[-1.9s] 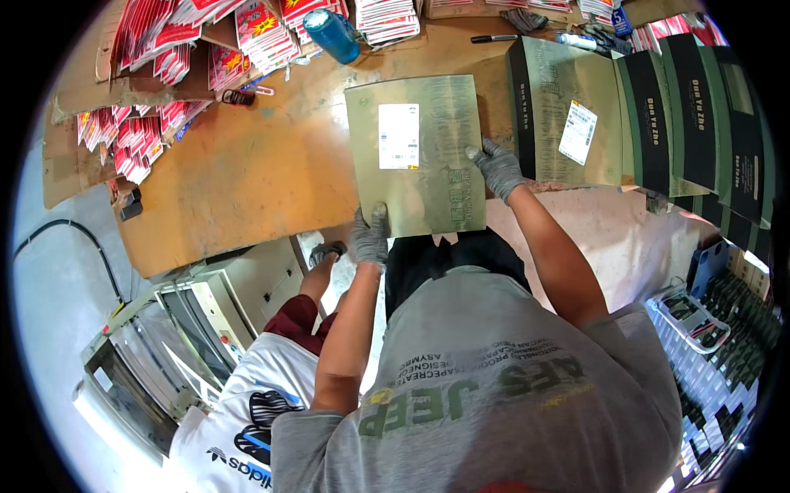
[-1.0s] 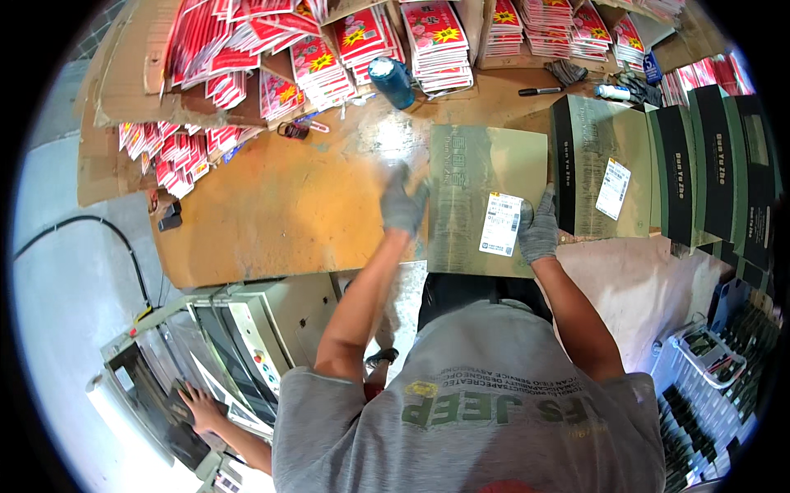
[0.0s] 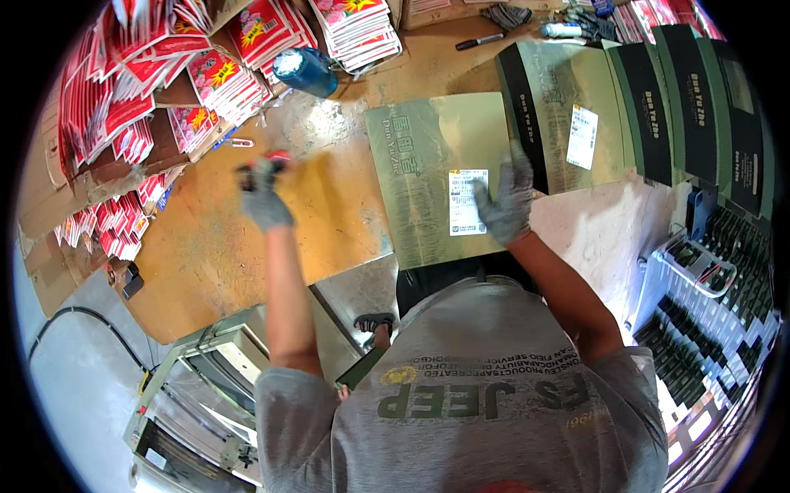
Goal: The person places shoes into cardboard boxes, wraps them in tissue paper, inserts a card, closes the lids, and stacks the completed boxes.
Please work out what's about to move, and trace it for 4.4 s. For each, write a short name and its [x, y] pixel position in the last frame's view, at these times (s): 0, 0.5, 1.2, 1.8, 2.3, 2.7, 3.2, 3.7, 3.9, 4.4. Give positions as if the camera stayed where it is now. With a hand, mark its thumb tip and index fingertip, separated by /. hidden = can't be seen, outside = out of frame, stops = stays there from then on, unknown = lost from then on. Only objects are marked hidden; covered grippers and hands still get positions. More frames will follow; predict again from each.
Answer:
olive green shoe box with white label: [442, 179] [440, 173] [445, 180] [436, 175] [433, 173] [433, 175] [432, 185] [482, 248] [493, 257] [630, 218]
small red and black stamp: [262, 170] [457, 133] [245, 138] [245, 121] [275, 103] [294, 111] stops
left hand: [262, 164]/[261, 161] [421, 181]/[455, 188] [260, 134]/[238, 137] [271, 116]/[254, 118] [299, 108]/[277, 97] [361, 202]/[358, 195] [359, 247]/[362, 224] [377, 301]/[409, 264] [383, 317]/[411, 274] [395, 231]/[414, 169]
right hand: [476, 186]/[504, 152] [445, 146]/[463, 123] [494, 196]/[512, 177] [494, 196]/[512, 176] [492, 195]/[509, 180] [488, 190]/[502, 172] [490, 206]/[465, 182] [566, 202]/[502, 189] [583, 218]/[516, 197] [681, 335]/[701, 257]

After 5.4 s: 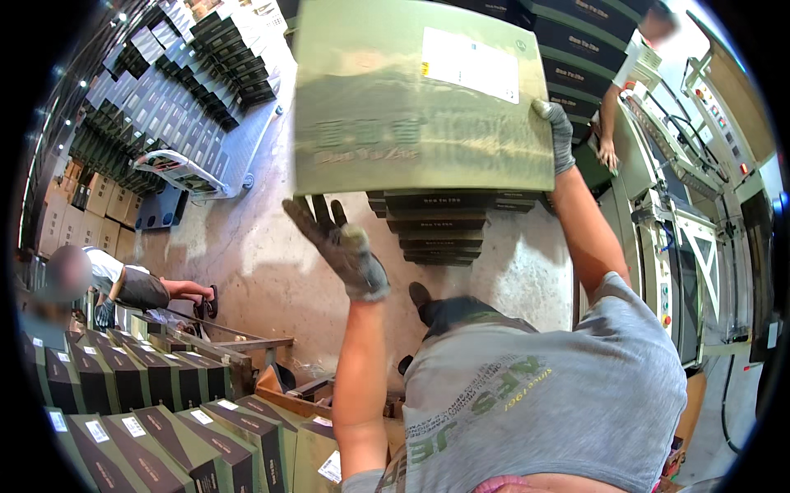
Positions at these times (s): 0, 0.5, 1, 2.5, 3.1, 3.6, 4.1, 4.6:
olive green shoe box with white label: [422, 105] [443, 108] [424, 110] hidden hidden hidden hidden hidden
olive green shoe box with white label: [318, 458] [318, 458] [318, 458] [374, 460] [405, 479] stops
left hand: [350, 230]/[290, 196] [361, 147]/[380, 137] [348, 157]/[355, 155] [419, 434]/[422, 433] [446, 443]/[450, 443] [430, 457]/[441, 453] [432, 457]/[441, 452] [437, 454]/[443, 451]
right hand: [540, 103]/[508, 90] [519, 101]/[502, 107] [503, 104]/[499, 87] [341, 420]/[354, 422] [369, 449]/[374, 448] [367, 451]/[372, 446] [369, 452]/[374, 449] [370, 455]/[373, 456]

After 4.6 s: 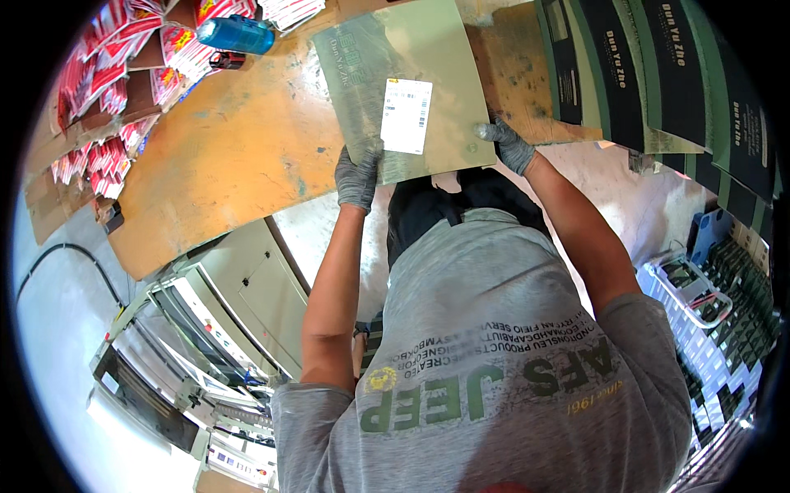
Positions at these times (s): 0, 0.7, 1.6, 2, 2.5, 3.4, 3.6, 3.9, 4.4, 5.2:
olive green shoe box with white label: [405, 94] [406, 142] [401, 101] [399, 110] [405, 105] stops
tan suede ankle boot: hidden hidden [416, 90] [416, 90] [444, 102] [532, 65] [533, 82] stops
tan suede ankle boot with hang tag: hidden hidden hidden hidden hidden hidden [458, 133] [458, 133] [396, 117] [369, 91]
white tissue paper: hidden hidden [382, 128] [382, 128] [385, 129] [411, 104] [392, 89] [272, 154] [301, 139] [275, 165]
left hand: [377, 145]/[367, 140] [328, 212]/[350, 203] [161, 146]/[179, 131] [258, 167]/[233, 149] [391, 136]/[336, 95] [415, 129]/[387, 82] [362, 131]/[324, 92] [244, 196]/[213, 189] [358, 149]/[330, 129] [350, 118]/[337, 91]
right hand: [478, 129]/[465, 100] [485, 75]/[443, 87] [472, 52]/[449, 59] [458, 88]/[472, 57] [402, 92]/[391, 84] [534, 118]/[542, 93] [511, 145]/[522, 110] [461, 123]/[466, 87] [443, 136]/[444, 136] [431, 144]/[421, 108]

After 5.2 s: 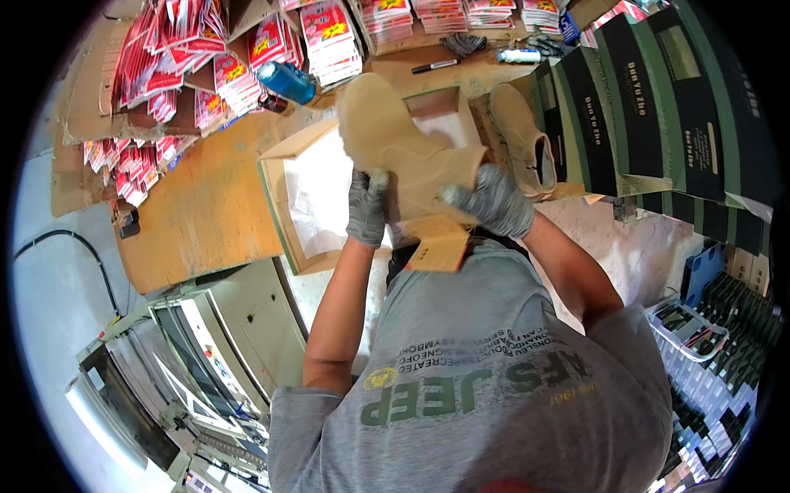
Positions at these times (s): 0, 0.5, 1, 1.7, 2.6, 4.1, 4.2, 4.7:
tan suede ankle boot: [522, 139] [522, 139] [522, 139] [522, 139] [522, 139] [522, 139] [516, 140] [497, 143]
tan suede ankle boot with hang tag: [405, 150] [425, 117] [505, 96] [507, 88] [507, 58] outside [419, 69] [338, 210]
left hand: [383, 171]/[370, 148] [377, 106]/[405, 89] [444, 62]/[422, 9] [484, 81]/[487, 31] [403, 16]/[446, 5] outside [373, 53]/[390, 25] [366, 212]/[373, 186]
right hand: [446, 193]/[439, 167] [456, 135]/[472, 136] [529, 97]/[543, 148] [541, 57]/[535, 45] [592, 127]/[582, 94] [552, 176]/[523, 142] [554, 143]/[538, 123] [512, 149]/[532, 124]

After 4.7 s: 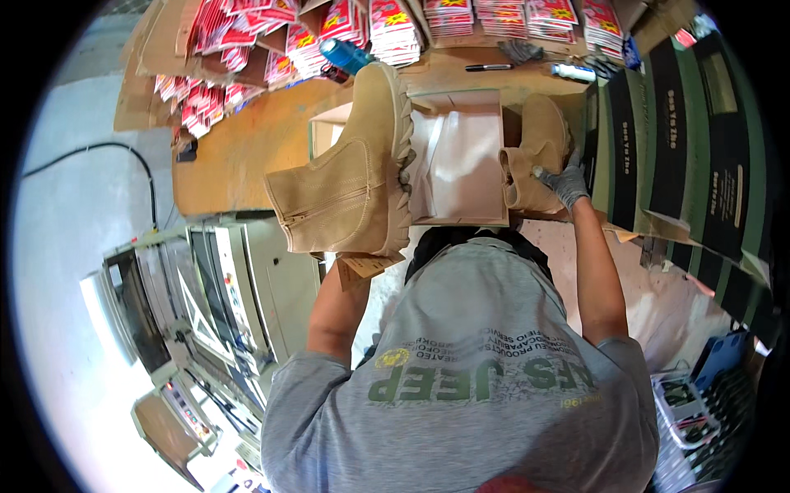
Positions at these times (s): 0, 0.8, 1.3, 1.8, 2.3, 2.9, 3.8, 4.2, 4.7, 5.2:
tan suede ankle boot: [537, 154] [476, 154] [467, 153] [551, 161] [543, 158] [538, 140] [562, 134] [546, 148] [404, 44] [337, 43]
tan suede ankle boot with hang tag: [352, 173] [411, 157] [401, 159] [430, 145] [434, 217] stops
white tissue paper: [432, 160] [432, 160] [432, 160] [432, 160] [360, 150] [424, 153] [435, 167] stops
left hand: [374, 179]/[390, 161] [381, 162]/[410, 149] [377, 162]/[405, 150] [430, 153]/[399, 150] [371, 163]/[331, 177] [444, 226]/[464, 189] [526, 196]/[524, 186] [486, 128]/[478, 103] [345, 46]/[374, 15] [270, 54]/[314, 6]
right hand: [549, 163]/[575, 144] [502, 155]/[514, 123] [491, 153]/[501, 125] [575, 163]/[568, 160] [541, 196]/[551, 185] [531, 182]/[530, 168] [523, 163]/[524, 153] [554, 172]/[553, 155] [482, 187]/[570, 66] [475, 151]/[469, 15]

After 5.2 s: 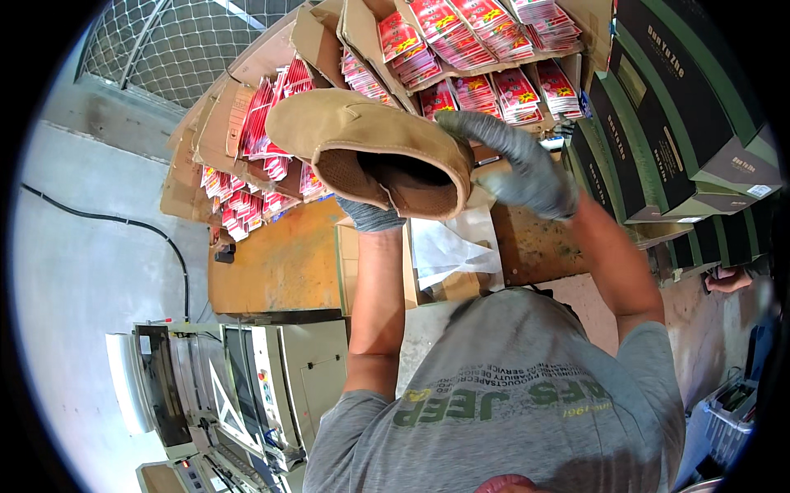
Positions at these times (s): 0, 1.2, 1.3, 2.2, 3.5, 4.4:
tan suede ankle boot: [374, 148] [310, 88] [334, 80] [408, 158] [469, 240] [474, 217]
right hand: [462, 192]/[441, 118] [410, 129]/[346, 1] [399, 132]/[332, 2] [435, 207]/[435, 148] [478, 246]/[484, 213] [485, 217]/[497, 193]

